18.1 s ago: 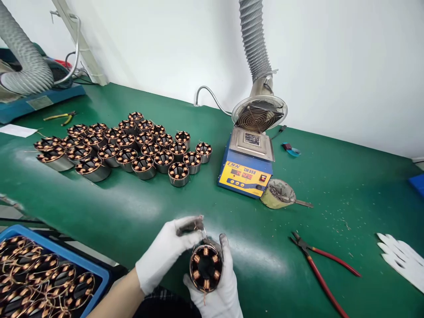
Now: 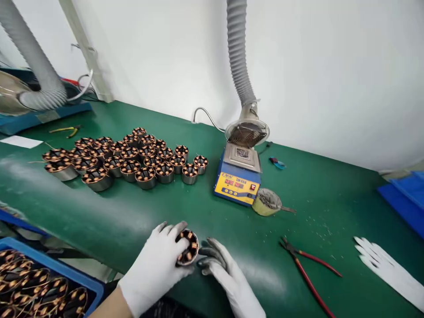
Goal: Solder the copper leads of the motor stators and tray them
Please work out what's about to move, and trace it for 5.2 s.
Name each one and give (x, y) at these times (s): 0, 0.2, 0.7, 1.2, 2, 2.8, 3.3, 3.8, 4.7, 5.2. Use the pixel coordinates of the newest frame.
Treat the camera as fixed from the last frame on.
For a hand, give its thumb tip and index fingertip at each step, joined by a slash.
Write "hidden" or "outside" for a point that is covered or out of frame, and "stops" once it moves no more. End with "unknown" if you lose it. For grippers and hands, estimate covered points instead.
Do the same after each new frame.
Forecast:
copper-wound motor stator: (186, 248) (192, 271) (200, 278) (200, 302) outside outside outside outside outside outside
red-handled cutting pliers: (302, 265) (302, 265) (304, 270) (285, 267) (241, 297) (237, 297) (236, 298) (237, 302) outside outside
left hand: (189, 267)/(190, 243) (197, 284)/(201, 266) (202, 281)/(203, 272) (204, 287)/(211, 278) (190, 294)/(198, 288) unknown
right hand: (214, 259)/(208, 244) (203, 263)/(203, 269) (300, 244)/(302, 251) (277, 267)/(279, 261) (239, 298)/(228, 282) (236, 301)/(226, 280) (234, 301)/(224, 281) (236, 305)/(226, 280) outside outside/(220, 302)

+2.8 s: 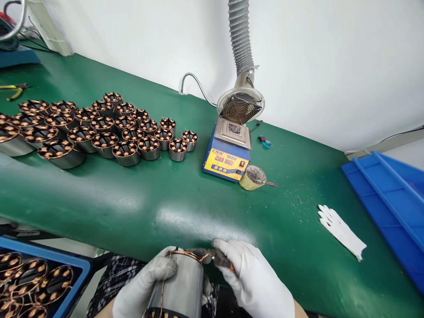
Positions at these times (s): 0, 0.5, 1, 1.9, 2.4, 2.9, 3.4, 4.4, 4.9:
copper-wound motor stator: (179, 286) (177, 287) (177, 289) (190, 284) (183, 290) (189, 269) (193, 257) (208, 246) (209, 240)
red-handled cutting pliers: (223, 260) (223, 260) (224, 264) (232, 284) (228, 280) (226, 278) (282, 230) stops
right hand: (222, 262)/(213, 246) (221, 263)/(212, 247) (223, 266)/(214, 247) (222, 289)/(216, 294) (218, 283)/(209, 266) (218, 272)/(211, 268) (272, 221)/(277, 223) (221, 231)/(198, 233) (219, 227)/(201, 226)

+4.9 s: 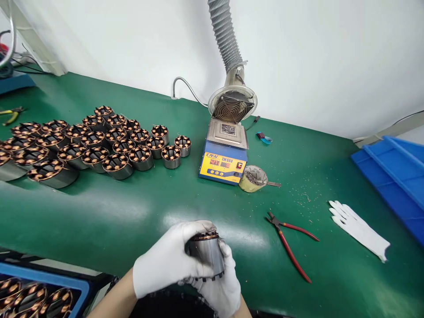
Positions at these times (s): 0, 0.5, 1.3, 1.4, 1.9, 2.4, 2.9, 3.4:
copper-wound motor stator: (206, 254) (209, 248) (198, 262) (198, 258) (189, 252) stops
left hand: (214, 270)/(219, 237) (191, 278)/(195, 223) (159, 204)/(161, 204) (158, 213)/(165, 197) (179, 228)/(179, 215) (182, 222)/(181, 208) (194, 234)/(195, 216) (187, 225)/(185, 221)
right hand: (217, 238)/(198, 238) (224, 231)/(192, 231) (186, 281)/(194, 233) (183, 274)/(203, 226) (174, 266)/(193, 227) (175, 263)/(202, 223) (174, 262)/(201, 222) (171, 264)/(201, 224)

